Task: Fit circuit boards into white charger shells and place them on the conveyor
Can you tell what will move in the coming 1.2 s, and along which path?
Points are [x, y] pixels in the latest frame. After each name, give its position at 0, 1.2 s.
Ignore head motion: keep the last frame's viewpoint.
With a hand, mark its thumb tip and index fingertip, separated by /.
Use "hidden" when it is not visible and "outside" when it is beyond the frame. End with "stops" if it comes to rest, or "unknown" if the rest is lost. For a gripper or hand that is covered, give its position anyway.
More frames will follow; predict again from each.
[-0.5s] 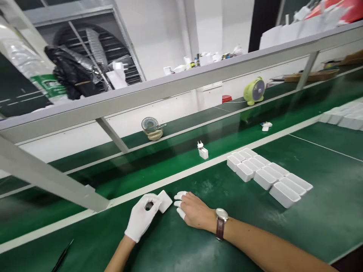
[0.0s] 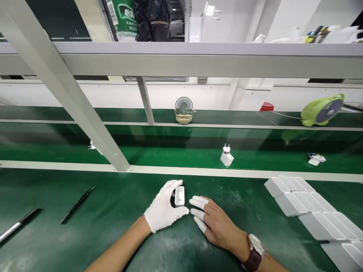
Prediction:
left hand: [183, 206]/[182, 181] [186, 213]/[187, 191]

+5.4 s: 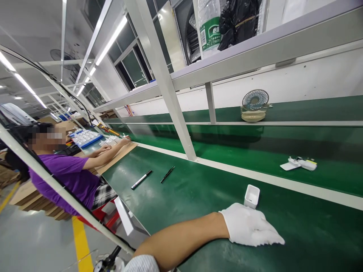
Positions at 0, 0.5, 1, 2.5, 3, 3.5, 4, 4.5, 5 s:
white charger shell: [252, 196] [252, 196] [252, 196] [249, 187] [247, 189] [253, 199] [261, 209] [260, 210] [261, 213]
circuit board with white plug cap: [301, 163] [301, 163] [301, 163] [301, 163] [337, 227] outside [361, 211] [342, 207] [341, 210]
left hand: [279, 242]/[281, 241] [273, 237]/[279, 239] [281, 245]/[268, 236] [250, 195]/[245, 180] [253, 202]/[253, 179] [255, 210]/[260, 184] [267, 219]/[271, 194] [269, 222]/[275, 197] [271, 224]/[277, 203]

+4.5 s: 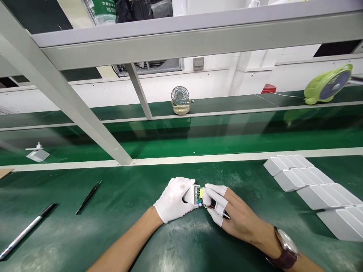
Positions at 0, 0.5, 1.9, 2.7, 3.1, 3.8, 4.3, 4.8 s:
white charger shell: [191, 195] [192, 197] [193, 197] [196, 195] [197, 196] stops
circuit board with white plug cap: [201, 196] [202, 197] [202, 197] [192, 200] [192, 202] [193, 189] [192, 189] [190, 190]
left hand: [196, 203]/[196, 181] [197, 203]/[198, 185] [199, 203]/[199, 186] [196, 200]/[196, 183] [195, 197]/[197, 186] [193, 197]/[191, 174] [193, 192]/[192, 179] [192, 196]/[195, 179]
right hand: [215, 208]/[208, 191] [215, 208]/[205, 195] [213, 207]/[205, 191] [210, 206]/[202, 191] [210, 207]/[199, 196] [207, 206]/[197, 198] [207, 209]/[195, 200] [202, 209]/[193, 199]

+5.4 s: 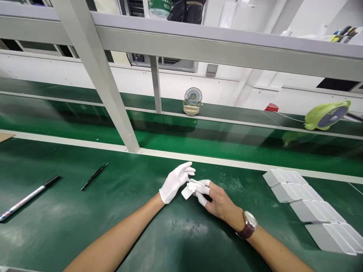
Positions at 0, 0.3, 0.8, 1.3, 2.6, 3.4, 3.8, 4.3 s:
white charger shell: [199, 188] [205, 183] [204, 180] [203, 184] [214, 181] [220, 186] [193, 150] [138, 123]
circuit board with white plug cap: [190, 190] [202, 179] [201, 177] [199, 180] [209, 172] [219, 178] [189, 142] [135, 118]
left hand: [188, 175]/[191, 164] [197, 182]/[197, 170] [198, 182]/[199, 174] [197, 182]/[198, 175] [202, 191]/[202, 174] [198, 190]/[196, 176] [181, 149]/[177, 146] unknown
right hand: [201, 195]/[195, 189] [202, 196]/[199, 185] [202, 195]/[200, 183] [201, 196]/[198, 183] [210, 180]/[201, 181] [215, 180]/[212, 170] [213, 181]/[211, 170] [215, 178]/[214, 166]

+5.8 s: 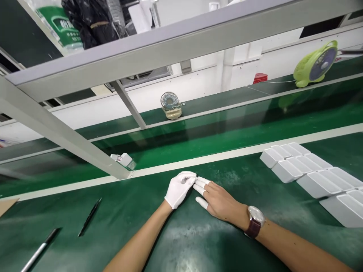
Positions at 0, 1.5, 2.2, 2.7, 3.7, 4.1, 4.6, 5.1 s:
left hand: [194, 178]/[196, 177] [196, 185]/[198, 188] [197, 186]/[199, 188] [198, 188]/[200, 188] [200, 194]/[205, 195] [203, 196]/[204, 195] [189, 177]/[192, 171] [181, 170]/[189, 167]
right hand: [199, 199]/[191, 186] [204, 194]/[193, 183] [204, 192]/[194, 181] [203, 193]/[195, 181] [205, 190]/[203, 190] [207, 177]/[207, 165] [203, 182]/[199, 180] [203, 186]/[198, 183]

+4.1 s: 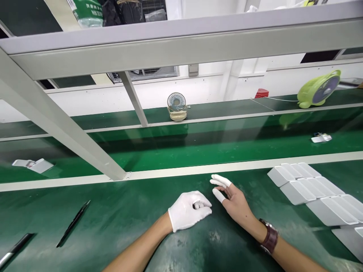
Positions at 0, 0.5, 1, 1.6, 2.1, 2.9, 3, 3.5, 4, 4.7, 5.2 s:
left hand: [210, 211]/[211, 208] [198, 187]/[200, 180] [189, 178]/[196, 175] [198, 186]/[201, 187] [202, 193]/[202, 196] [206, 200]/[202, 203] [206, 200]/[201, 204] [200, 191]/[200, 197] [199, 188]/[200, 188] [229, 153]/[223, 140] [227, 145]/[223, 146]
right hand: [215, 189]/[215, 175] [212, 194]/[207, 191] [211, 198]/[206, 195] [210, 207]/[204, 204] [209, 208]/[207, 208] [212, 205]/[205, 197] [211, 205]/[205, 197] [205, 211]/[197, 197] [202, 209]/[198, 196] [203, 209]/[201, 198] [205, 209]/[202, 201]

